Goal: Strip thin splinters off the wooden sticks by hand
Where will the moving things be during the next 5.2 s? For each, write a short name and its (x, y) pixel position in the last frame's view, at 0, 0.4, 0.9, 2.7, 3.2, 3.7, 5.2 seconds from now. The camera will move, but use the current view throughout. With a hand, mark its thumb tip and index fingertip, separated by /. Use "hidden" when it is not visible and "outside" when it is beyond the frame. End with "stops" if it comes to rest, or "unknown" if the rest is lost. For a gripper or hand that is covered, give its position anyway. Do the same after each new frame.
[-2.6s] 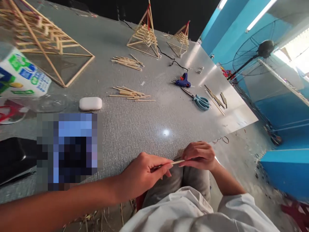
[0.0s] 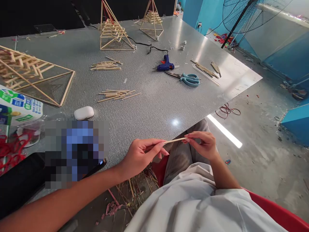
thin wooden stick: (175, 140) (175, 141) (176, 146) hidden hidden hidden (168, 130)
left hand: (164, 144)/(169, 145) (164, 145)/(170, 148) (167, 152)/(169, 162) (168, 154)/(164, 172) (165, 155)/(160, 170) (169, 156)/(163, 173) (165, 138)/(161, 138)
right hand: (187, 139)/(184, 138) (187, 139)/(184, 138) (186, 143)/(183, 144) unknown

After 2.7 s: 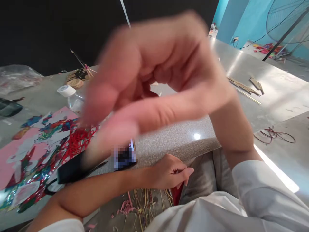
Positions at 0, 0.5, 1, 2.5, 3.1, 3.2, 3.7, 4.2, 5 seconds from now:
thin wooden stick: hidden hidden hidden (194, 146) (189, 154) (190, 154) (187, 152) (189, 155) (194, 179)
left hand: (192, 172)/(185, 190) (188, 171)/(181, 186) (193, 174)/(184, 190) (191, 154)/(186, 152) (191, 161)/(182, 170) (191, 163)/(179, 171) (188, 162)/(181, 171) (189, 163)/(182, 171) (192, 183)/(184, 188)

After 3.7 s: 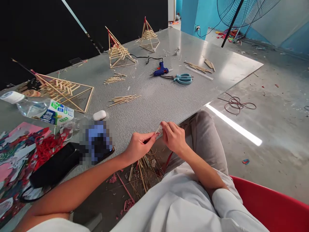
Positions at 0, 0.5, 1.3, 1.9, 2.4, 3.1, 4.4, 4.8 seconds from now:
thin wooden stick: (158, 130) (159, 130) (164, 147) (161, 157) (162, 149) (163, 138) (162, 138) (158, 139)
left hand: (158, 136)/(155, 145) (158, 136)/(156, 146) (161, 150)/(158, 156) (160, 159)/(149, 168) unknown
right hand: (163, 128)/(159, 124) (164, 125)/(160, 128) (169, 146)/(171, 150) (165, 157)/(170, 162) (160, 174)/(165, 175) (168, 144)/(162, 143) (163, 142)/(166, 143) (165, 134)/(166, 141)

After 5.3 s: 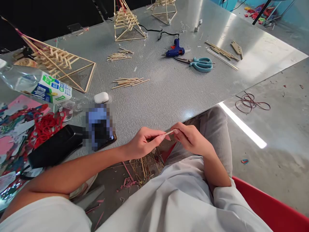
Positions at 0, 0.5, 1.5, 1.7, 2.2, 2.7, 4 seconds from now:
thin wooden stick: (167, 134) (167, 134) (164, 137) (161, 136) (165, 135) (166, 131) (164, 130)
left hand: (163, 137)/(169, 142) (165, 137)/(165, 145) (168, 139)/(162, 148) (170, 139)/(163, 146) (167, 138)/(171, 144) (166, 133)/(172, 141) (167, 134)/(170, 140)
right hand: (174, 132)/(171, 136) (171, 135)/(169, 139) (171, 137)/(166, 141) (171, 138)/(164, 138) (173, 137)/(164, 136) (175, 133)/(168, 134) (172, 128)/(168, 131)

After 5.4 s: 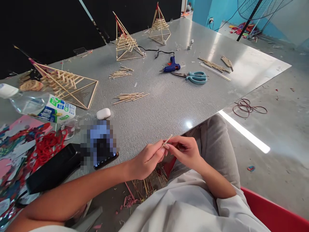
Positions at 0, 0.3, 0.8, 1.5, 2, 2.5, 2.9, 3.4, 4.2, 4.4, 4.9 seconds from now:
thin wooden stick: (167, 140) (167, 138) (168, 138) (163, 133) (170, 140) (166, 141) (168, 136) (168, 138) stops
left hand: (165, 147)/(163, 157) (165, 147)/(163, 155) (164, 149)/(167, 153) (161, 137)/(160, 148) (167, 143)/(162, 155) (167, 143)/(168, 154) (166, 139)/(160, 153) (166, 141)/(166, 153) (165, 142)/(161, 152) (166, 143)/(167, 151) (166, 144)/(164, 154)
right hand: (165, 145)/(163, 144) (167, 144)/(164, 145) (165, 144)/(168, 149) (166, 157)/(165, 155) (173, 144)/(167, 143) (172, 142)/(168, 143) (172, 145)/(170, 147) (171, 151)/(168, 155) (172, 136)/(163, 140) (171, 137)/(164, 142) (171, 139)/(164, 144)

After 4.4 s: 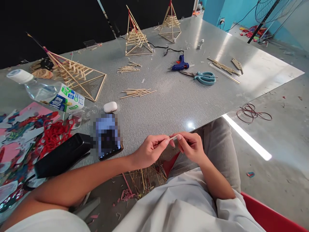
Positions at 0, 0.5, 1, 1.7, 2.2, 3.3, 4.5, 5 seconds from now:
left hand: (172, 141)/(171, 149) (172, 142)/(169, 152) (172, 144)/(166, 154) (174, 151)/(169, 154) (173, 142)/(177, 147) (172, 140)/(177, 136) (174, 141)/(177, 138) (174, 144)/(179, 141)
right hand: (177, 136)/(169, 140) (177, 137)/(169, 142) (177, 140)/(169, 146) (178, 137)/(173, 142) (180, 138)/(175, 137) (179, 137)/(173, 135) (177, 137)/(176, 138) (183, 138)/(177, 140)

